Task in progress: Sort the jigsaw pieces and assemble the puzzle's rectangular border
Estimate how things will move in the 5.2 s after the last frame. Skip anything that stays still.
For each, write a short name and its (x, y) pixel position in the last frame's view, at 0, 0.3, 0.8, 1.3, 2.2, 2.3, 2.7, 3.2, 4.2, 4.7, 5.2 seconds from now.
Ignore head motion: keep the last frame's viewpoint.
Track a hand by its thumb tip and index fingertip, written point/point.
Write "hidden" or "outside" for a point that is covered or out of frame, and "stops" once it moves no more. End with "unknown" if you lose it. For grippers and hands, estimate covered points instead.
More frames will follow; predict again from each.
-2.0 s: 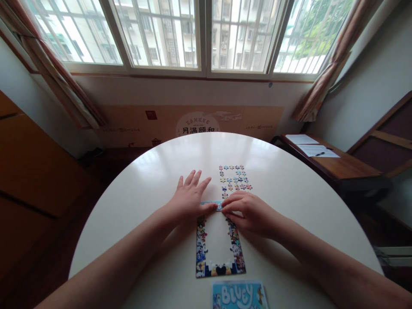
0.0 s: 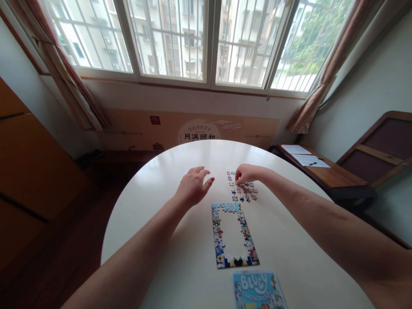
light blue jigsaw piece: (234, 184) (234, 184) (234, 184) (234, 184) (236, 180) (236, 180) (237, 180) (236, 179) (221, 209) (222, 212) (221, 213)
left hand: (212, 178)/(209, 175) (212, 178)/(209, 174) (211, 181)/(210, 175) (211, 182)/(211, 175) (211, 185)/(212, 177) (211, 185)/(212, 177) (211, 186)/(212, 178) (211, 186)/(212, 179) (214, 207)/(203, 204) stops
right hand: (234, 183)/(237, 182) (236, 180)/(238, 178) (237, 184)/(240, 182) (236, 183)/(239, 180) (237, 182)/(236, 179) (238, 182)/(236, 179) (238, 182)/(236, 181) (238, 182)/(236, 181) (226, 212)/(229, 210) (226, 214)/(226, 214) (224, 213)/(223, 216)

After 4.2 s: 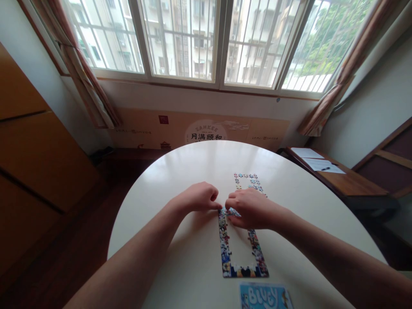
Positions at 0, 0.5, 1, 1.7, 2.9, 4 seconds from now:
left hand: (220, 209)/(209, 205) (220, 211)/(209, 206) (220, 210)/(210, 206) (220, 210)/(211, 206) (229, 209)/(213, 205) (225, 205)/(212, 204)
right hand: (233, 216)/(236, 214) (233, 218)/(233, 218) (230, 217)/(230, 220) (252, 202)/(247, 199) (245, 232)/(237, 213) (245, 233)/(236, 213)

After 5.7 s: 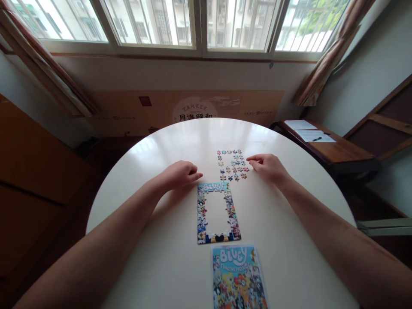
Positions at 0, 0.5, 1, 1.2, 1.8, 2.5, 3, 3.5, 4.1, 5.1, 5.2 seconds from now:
right hand: (251, 162)/(247, 161) (252, 162)/(247, 161) (253, 161)/(247, 159) (252, 161)/(247, 159) (251, 159)/(245, 154) (250, 158)/(242, 154) (242, 159)/(237, 159) (228, 155)/(226, 162) (228, 161)/(229, 161) (226, 159)/(227, 157) (224, 158)/(227, 155)

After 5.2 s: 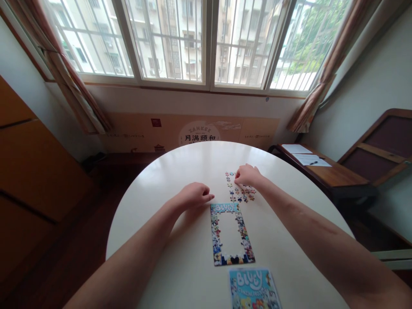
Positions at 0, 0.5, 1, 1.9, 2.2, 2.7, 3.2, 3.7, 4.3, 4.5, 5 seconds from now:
light blue jigsaw piece: (236, 180) (231, 193) (230, 199) (220, 215) stops
left hand: (213, 197)/(203, 202) (222, 197)/(214, 202) (230, 203)/(225, 208) (214, 211)/(203, 208) (215, 213)/(204, 208) (215, 213)/(204, 208) (219, 212)/(205, 209) (218, 212)/(206, 209) (222, 211)/(209, 209) stops
right hand: (233, 179)/(236, 176) (230, 193)/(230, 194) (231, 202)/(228, 197) (224, 215)/(221, 221) (224, 216)/(220, 222) (224, 217)/(221, 222) (238, 204)/(227, 206) (231, 215)/(226, 220) (229, 216)/(225, 218) (235, 207)/(227, 211) (252, 176)/(250, 179)

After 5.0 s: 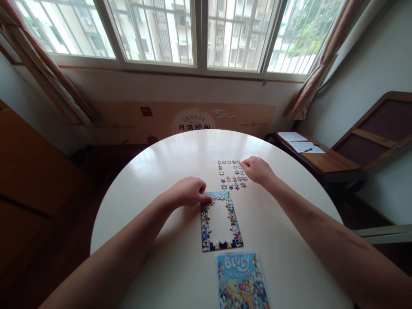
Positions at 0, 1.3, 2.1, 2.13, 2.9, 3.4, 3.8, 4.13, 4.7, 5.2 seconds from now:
light blue jigsaw piece: (235, 167) (230, 168) (222, 186) (220, 189) (214, 200) stops
left hand: (211, 200)/(199, 198) (210, 198)/(198, 201) (209, 201)/(199, 201) (209, 201)/(198, 201) (209, 202)/(197, 202) (209, 203)/(198, 202) (209, 202)/(198, 202) (210, 201)/(197, 201) (216, 195)/(204, 186) (214, 195)/(210, 188)
right hand: (243, 163)/(241, 167) (227, 169)/(230, 167) (224, 188)/(222, 189) (224, 191)/(220, 193) (217, 201)/(212, 203) (219, 203)/(217, 204) (217, 207)/(217, 209) (223, 198)/(218, 201) (249, 170)/(243, 171) (249, 168)/(239, 164)

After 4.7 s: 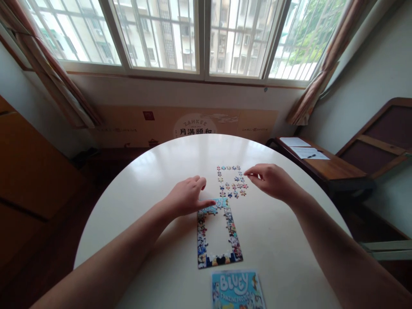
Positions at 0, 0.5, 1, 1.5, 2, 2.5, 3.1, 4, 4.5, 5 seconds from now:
blue patterned jigsaw piece: (240, 173) (240, 173) (247, 174) (251, 176) (252, 178) (254, 180) (253, 180) (229, 190) (225, 195) (224, 194)
left hand: (215, 203)/(203, 193) (212, 204)/(208, 195) (211, 209)/(213, 201) (212, 209)/(212, 201) (214, 210)/(213, 201) (215, 202)/(213, 198) (205, 212)/(192, 202) (224, 204)/(226, 196) (223, 200)/(223, 198) (223, 194)/(219, 196)
right hand: (250, 177)/(243, 178) (250, 174)/(240, 170) (250, 174)/(247, 175) (253, 177)/(252, 177) (254, 180)/(255, 181) (255, 183)/(256, 183) (253, 183)/(254, 181) (231, 199)/(230, 191) (228, 203)/(224, 192) (227, 200)/(221, 191)

